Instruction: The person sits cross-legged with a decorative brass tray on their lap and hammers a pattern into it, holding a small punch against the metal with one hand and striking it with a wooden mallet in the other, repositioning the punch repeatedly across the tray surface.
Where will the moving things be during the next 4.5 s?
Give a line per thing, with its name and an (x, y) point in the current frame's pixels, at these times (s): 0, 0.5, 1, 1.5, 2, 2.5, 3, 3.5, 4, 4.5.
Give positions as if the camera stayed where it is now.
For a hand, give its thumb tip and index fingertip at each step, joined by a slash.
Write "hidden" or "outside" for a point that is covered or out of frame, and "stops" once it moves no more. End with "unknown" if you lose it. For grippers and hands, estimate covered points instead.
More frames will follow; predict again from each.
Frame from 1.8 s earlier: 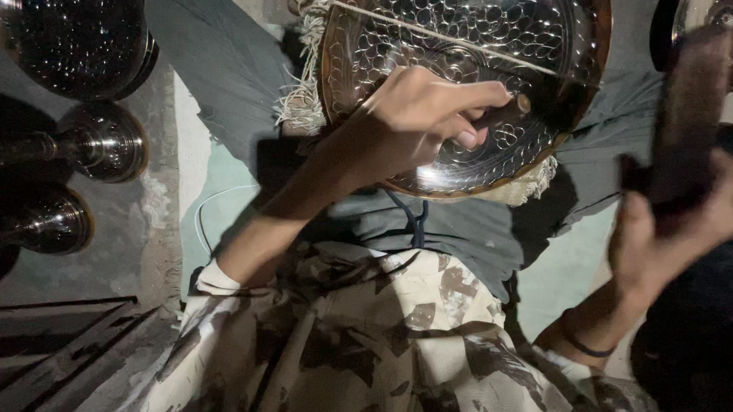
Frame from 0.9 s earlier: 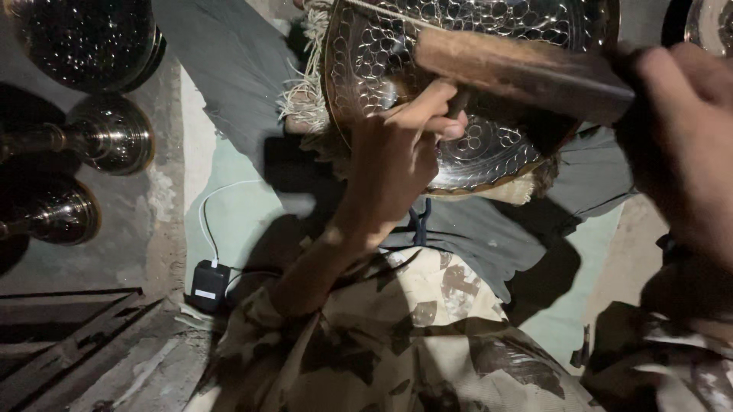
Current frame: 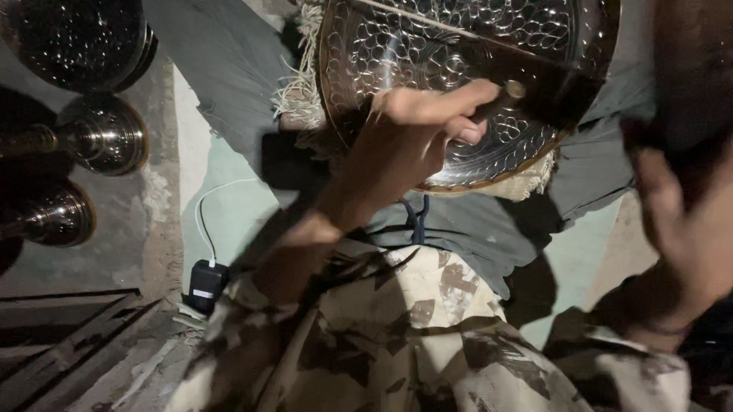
small metal punch: (497, 102) (519, 167) (506, 102) (484, 108) (503, 128) (461, 99) (435, 113) (445, 101) (452, 100) (480, 108)
flat wooden mallet: (693, 80) (577, 186) (677, 191) (572, 108) (572, 106) (582, 38) (485, 74) (627, 34) (529, 42) (548, 76)
left hand: (481, 112)/(496, 104) (489, 143)/(515, 150) (493, 112)/(508, 94) (476, 122)/(489, 100) (484, 140)/(499, 121) (444, 123)/(458, 96) (444, 134)/(428, 94) (451, 115)/(446, 115) (446, 115)/(443, 84) (465, 124)/(475, 102)
right hand: (632, 165)/(686, 101) (549, 217)/(616, 198) (598, 205)/(707, 187) (607, 177)/(636, 141) (604, 178)/(635, 112) (607, 125)/(625, 23) (611, 117)/(580, 22) (592, 108)/outside (609, 117)/(600, 21) (629, 159)/(633, 100)

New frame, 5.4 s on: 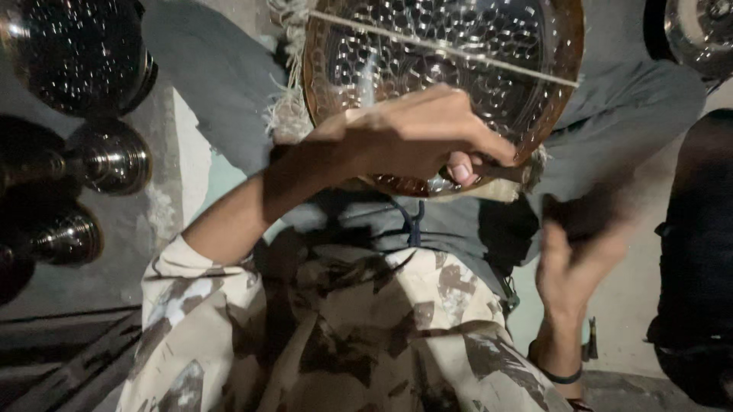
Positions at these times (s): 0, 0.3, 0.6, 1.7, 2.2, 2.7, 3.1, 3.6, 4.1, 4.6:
small metal punch: (502, 173) (458, 113) (440, 112) (471, 108) (507, 154) (494, 175) (419, 93) (436, 112) (444, 109) (437, 116)
flat wooden mallet: (619, 183) (668, 154) (681, 117) (544, 37) (559, 135) (557, 194) (640, 156) (665, 106) (664, 36) (478, 58)
left hand: (474, 145)/(507, 154) (461, 128)/(473, 92) (447, 132)/(433, 91) (463, 127)/(461, 116) (486, 163)/(511, 144) (470, 158)/(500, 172) (429, 105)/(435, 98) (452, 137)/(449, 101) (432, 127)/(447, 113) (433, 134)/(437, 114)
right hand: (553, 217)/(602, 191) (579, 193)/(669, 164) (619, 147)/(674, 105) (601, 117)/(551, 19) (591, 177)/(620, 114) (543, 220)/(591, 187) (542, 167)/(630, 163) (576, 131)/(666, 112) (626, 96)/(648, 54) (584, 115)/(530, 18)

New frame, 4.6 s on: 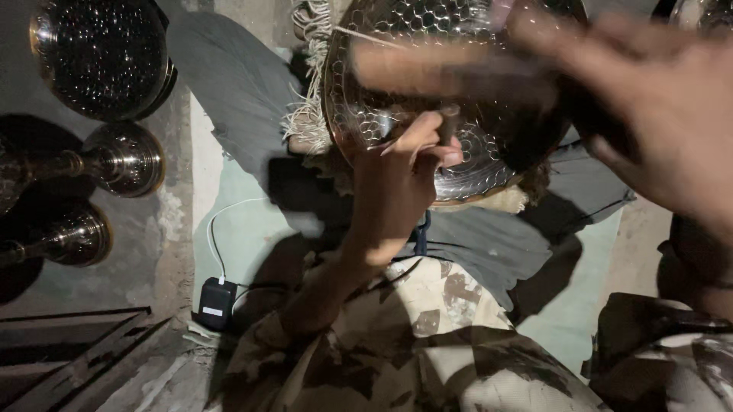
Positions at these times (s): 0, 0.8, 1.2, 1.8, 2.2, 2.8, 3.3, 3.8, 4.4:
small metal punch: (447, 128) (456, 121) (466, 127) (490, 132) (482, 132) (459, 125) (441, 125) (491, 142) (495, 140)
flat wooden mallet: (487, 74) (615, 45) (615, 36) (615, 124) (622, 75) (523, 89) (551, 80) (618, 122) (636, 137)
left hand: (442, 146)/(447, 126) (459, 135)/(455, 119) (465, 144)/(469, 123) (478, 156)/(488, 126) (472, 149)/(474, 131) (447, 135)/(455, 130) (450, 126)/(454, 116) (477, 157)/(495, 125) (480, 163)/(495, 131)
right hand: (590, 132)/(538, 38) (584, 110)/outside (608, 161)/(598, 84) (593, 172)/(650, 113) (586, 172)/(658, 86) (581, 169)/(559, 71) (564, 149)/(582, 44) (576, 162)/(626, 134) (592, 174)/(702, 98)

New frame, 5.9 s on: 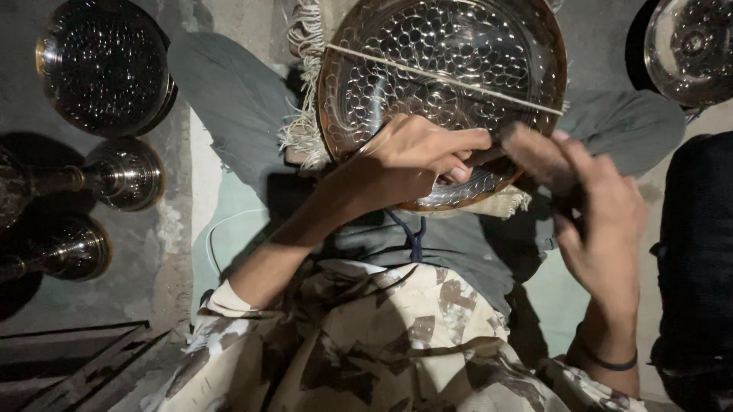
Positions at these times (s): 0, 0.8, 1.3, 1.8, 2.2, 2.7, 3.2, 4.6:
small metal punch: (484, 156) (323, 89) (251, 120) (315, 46) (313, 38) (282, 30) (413, 114) (389, 115)
flat wooden mallet: (544, 162) (645, 196) (657, 189) (559, 106) (599, 57) (674, 61) (618, 114) (494, 81)
left hand: (463, 173)/(477, 153) (324, 98)/(338, 86) (276, 123)/(260, 108) (314, 66)/(317, 22) (314, 60)/(316, 25) (330, 46)/(317, 21) (406, 134)/(417, 105) (395, 136)/(388, 113)
right hand: (558, 205)/(580, 141) (633, 177)/(659, 169) (571, 172)/(581, 168) (520, 142)/(541, 113) (530, 119)/(563, 93) (580, 108)/(627, 95) (567, 143)/(606, 122) (578, 128)/(524, 37)

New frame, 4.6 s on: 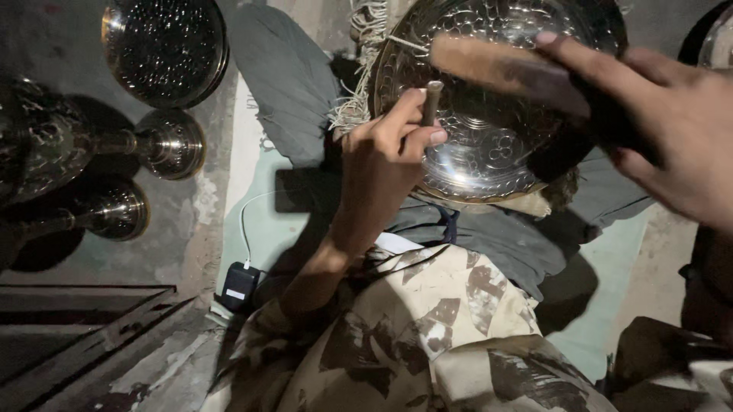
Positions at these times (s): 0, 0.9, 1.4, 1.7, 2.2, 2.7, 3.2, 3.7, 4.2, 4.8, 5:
small metal punch: (429, 108) (427, 111) (456, 118) outside (430, 140) (447, 108) (448, 109) (436, 112) (435, 114) (433, 122) (457, 114)
flat wooden mallet: (538, 82) (605, 38) (528, 112) outside (576, 178) (595, 119) (592, 37) (520, 37) (637, 14) (488, 94) (529, 97)
left hand: (433, 129)/(429, 106) (432, 133)/(432, 123) (446, 129)/(457, 103) outside (429, 163)/(457, 136) (442, 121)/(444, 88) (443, 123)/(450, 95) (440, 136)/(430, 134) (434, 126)/(434, 112) (436, 130)/(431, 106) (444, 130)/(454, 106)
right hand: (620, 138)/(576, 41) (585, 118)/(584, 22) (619, 165)/(577, 95) (694, 71)/(688, 63) (573, 231)/(577, 168) (563, 185)/(596, 111) (593, 108)/(637, 16) (547, 103)/(542, 7) (575, 85)/outside (580, 124)/(532, 54) (600, 154)/(563, 76)

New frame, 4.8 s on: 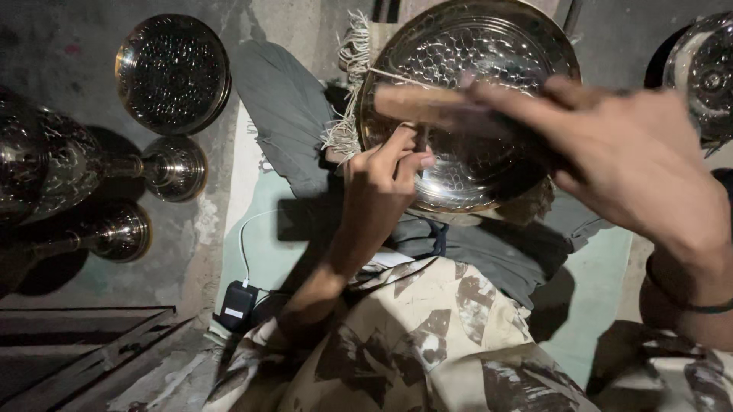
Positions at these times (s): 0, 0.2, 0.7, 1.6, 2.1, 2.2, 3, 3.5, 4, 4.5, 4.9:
small metal punch: (420, 142) (443, 134) (435, 136) (417, 141) (410, 144) (409, 143) (439, 143) (442, 135) (481, 158) (439, 137) (444, 137)
flat wooden mallet: (470, 114) (508, 117) (580, 132) (463, 113) (480, 57) (550, 55) (513, 117) (639, 78) (655, 124) (607, 106) (508, 111)
left hand: (424, 149)/(418, 127) (431, 148)/(439, 126) (438, 145)/(447, 117) (425, 154)/(419, 148) (425, 156)/(412, 152) (424, 156)/(421, 154) (433, 153)/(431, 144) (443, 155)/(430, 153) (444, 158)/(493, 136) (440, 153)/(437, 145) (436, 140)/(443, 128)
right hand: (556, 140)/(506, 78) (577, 167)/(536, 97) (568, 200)/(601, 116) (567, 142)/(496, 82) (569, 122)/(508, 33) (557, 134)/(504, 55) (571, 146)/(520, 82) (575, 150)/(609, 62) (610, 184)/(685, 118) (573, 168)/(631, 89) (584, 146)/(542, 93)

